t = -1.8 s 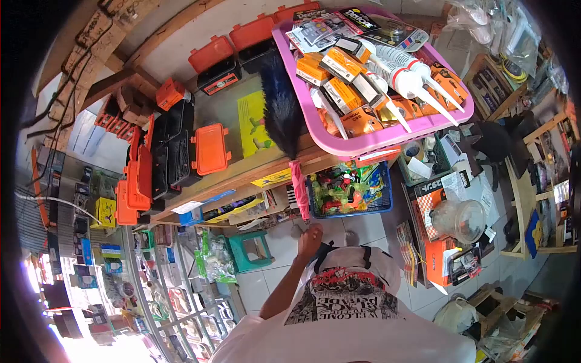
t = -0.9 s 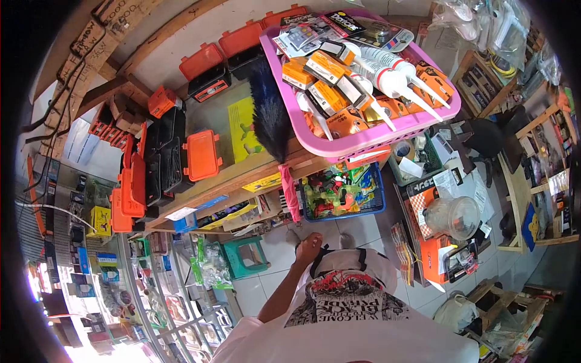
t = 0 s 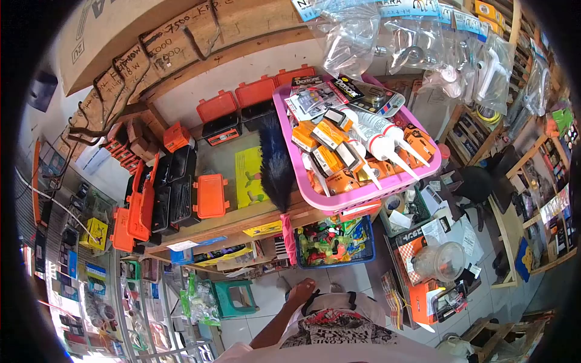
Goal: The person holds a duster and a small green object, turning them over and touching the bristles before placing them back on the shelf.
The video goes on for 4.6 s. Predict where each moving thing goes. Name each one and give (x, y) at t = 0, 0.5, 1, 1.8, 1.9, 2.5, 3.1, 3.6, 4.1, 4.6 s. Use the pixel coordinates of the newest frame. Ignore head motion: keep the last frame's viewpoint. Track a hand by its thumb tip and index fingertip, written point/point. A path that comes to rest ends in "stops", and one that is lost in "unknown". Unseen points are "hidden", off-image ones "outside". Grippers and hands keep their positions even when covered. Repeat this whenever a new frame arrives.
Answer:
black feather duster with pink handle: (277, 176) (277, 176) (277, 176) (277, 176) (277, 176) (277, 176) (277, 176) (283, 184) (288, 270) (308, 272)
small green plastic faucet: hidden hidden hidden (342, 240) (339, 240) (340, 238) (301, 274) (263, 277) hidden hidden
left hand: (315, 284)/(313, 282) (316, 285)/(316, 282) (319, 284)/(317, 283) (319, 286)/(319, 282) (311, 287)/(311, 283) (302, 278)/(306, 276) (279, 267)/(300, 265) (232, 277)/(257, 263) (226, 274)/(241, 254) (248, 256)/(268, 239)
right hand: (365, 306)/(364, 310) (366, 305)/(365, 309) (373, 317)/(372, 319) (348, 247)/(351, 238) (342, 243)/(346, 234) (345, 242)/(351, 236) (307, 282)/(300, 257) (304, 223)/(291, 227) (336, 301)/(332, 289) (353, 301)/(349, 293)

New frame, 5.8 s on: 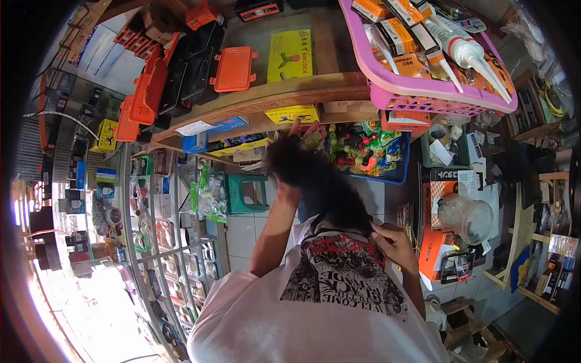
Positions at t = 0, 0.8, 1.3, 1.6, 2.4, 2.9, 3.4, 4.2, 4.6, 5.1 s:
black feather duster with pink handle: (331, 193) (327, 197) (335, 184) (329, 195) (337, 193) (344, 196) (342, 199) (348, 194) (345, 174) (345, 173)
small green plastic faucet: (307, 145) (307, 145) (307, 142) (307, 141) (303, 138) (292, 150) (280, 162) (269, 151) (287, 160) (289, 164)
left hand: (265, 140)/(301, 120) (272, 141)/(300, 120) (270, 140)/(301, 120) (277, 141)/(300, 121) (263, 148)/(284, 125) (269, 153)/(280, 127) (294, 164)/(292, 131) (235, 152)/(257, 131) (256, 148)/(284, 127) (278, 147)/(295, 130)
right hand: (375, 235)/(371, 222) (376, 233)/(373, 221) (378, 234)/(375, 221) (376, 233)/(374, 219) (385, 239)/(381, 225) (395, 244)/(391, 230) (390, 241)/(387, 228) (400, 240)/(397, 228) (381, 231)/(379, 218) (382, 229)/(380, 217)

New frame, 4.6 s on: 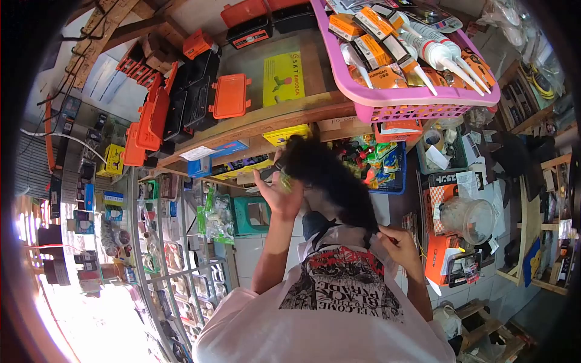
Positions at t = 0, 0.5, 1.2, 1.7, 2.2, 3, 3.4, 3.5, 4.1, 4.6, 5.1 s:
black feather duster with pink handle: (341, 188) (341, 187) (335, 211) (336, 203) (331, 193) (328, 202) (335, 186) (328, 203) (337, 181) (333, 189) (326, 204)
small green plastic faucet: (284, 179) (287, 183) hidden hidden (299, 169) (290, 170) (285, 170) (286, 171) (291, 174) (283, 172) (280, 174)
left hand: (255, 170)/(279, 148) (276, 167)/(291, 150) (285, 171)/(301, 155) (285, 172)/(303, 157) (288, 172)/(310, 165) (269, 170)/(288, 152) (279, 165)/(297, 149) (283, 168)/(291, 151) (277, 163)/(297, 149) (275, 165)/(295, 153) (273, 166)/(292, 150)
right hand: (380, 239)/(377, 227) (380, 238)/(378, 226) (386, 242)/(382, 230) (385, 239)/(382, 228) (366, 244)/(363, 241) (372, 237)/(371, 228) (372, 236)/(370, 227) (372, 236)/(372, 226) (372, 236)/(370, 224) stops

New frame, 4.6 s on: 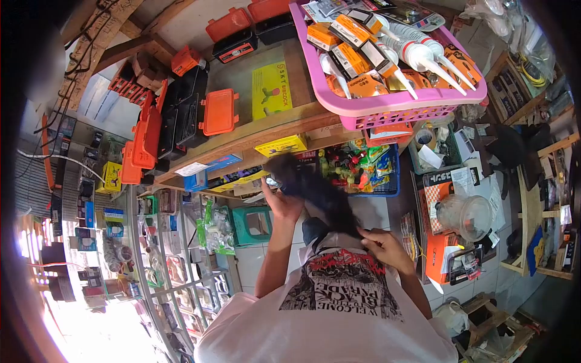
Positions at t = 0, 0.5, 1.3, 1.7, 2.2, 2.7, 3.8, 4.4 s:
black feather duster with pink handle: (324, 197) (319, 213) (326, 200) (324, 196) (322, 218) (325, 219) (329, 209) (329, 210)
small green plastic faucet: (275, 183) (272, 186) (267, 189) (266, 184) (265, 177) (263, 180) hidden hidden
left hand: (267, 177)/(286, 164) (266, 178)/(283, 161) (252, 182)/(277, 166) (272, 181)/(294, 167) (243, 184)/(261, 170) (245, 182)/(259, 169) (271, 183)/(278, 169) (271, 185)/(285, 171)
right hand: (364, 243)/(360, 228) (364, 243)/(360, 231) (366, 245)/(363, 232) (363, 238)/(361, 226) (368, 250)/(363, 238) (373, 248)/(368, 237) stops

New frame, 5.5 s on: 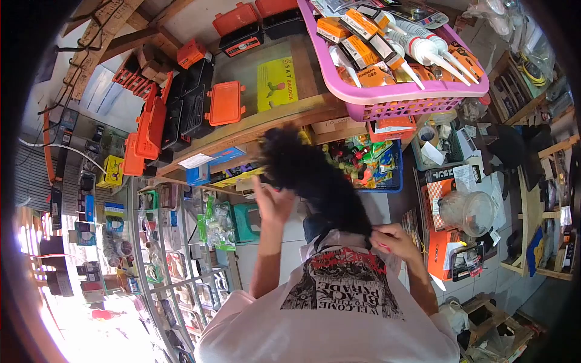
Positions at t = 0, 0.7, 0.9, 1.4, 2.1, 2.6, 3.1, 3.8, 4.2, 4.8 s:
black feather duster with pink handle: (327, 188) (312, 190) (316, 180) (321, 191) (327, 196) (330, 189) (327, 192) (329, 187) (306, 207) (308, 82)
small green plastic faucet: hidden hidden hidden hidden (275, 183) (280, 182) hidden hidden hidden (304, 203)
left hand: (255, 176)/(275, 165) (278, 174)/(293, 162) (293, 175)/(318, 165) (280, 167)/(297, 157) (259, 174)/(278, 156) (266, 172)/(284, 158) (279, 165)/(292, 155) (270, 165)/(289, 148) (246, 181)/(266, 163) (295, 187)/(302, 184)
right hand: (374, 234)/(374, 243) (355, 232)/(353, 224) (356, 227)/(355, 219) (363, 236)/(361, 230) (368, 239)/(366, 231) (371, 235)/(369, 229) (374, 232)/(374, 226) (369, 233)/(368, 227) (360, 231)/(356, 228) (322, 134)/(326, 117)

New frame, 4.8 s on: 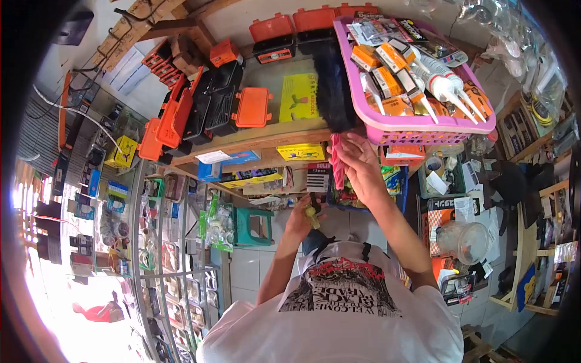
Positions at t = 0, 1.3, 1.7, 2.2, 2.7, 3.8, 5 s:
small green plastic faucet: (312, 213) (372, 216) (381, 225) (383, 208) (363, 166) hidden hidden
wooden drawer: hidden (357, 149) (360, 151) (355, 174) (355, 184) (358, 168) (354, 153)
left hand: (306, 198)/(312, 195) (383, 199)/(374, 174) (349, 151)/(349, 142) (350, 207)/(348, 204) (354, 226)/(350, 222) (350, 194)/(347, 193) (326, 230)/(327, 223)
right hand: (343, 151)/(348, 137) (366, 221)/(376, 204) (378, 227)/(386, 216) (389, 206)/(390, 199) (365, 161)/(363, 164) (429, 201)/(422, 191) (367, 189)/(371, 190)

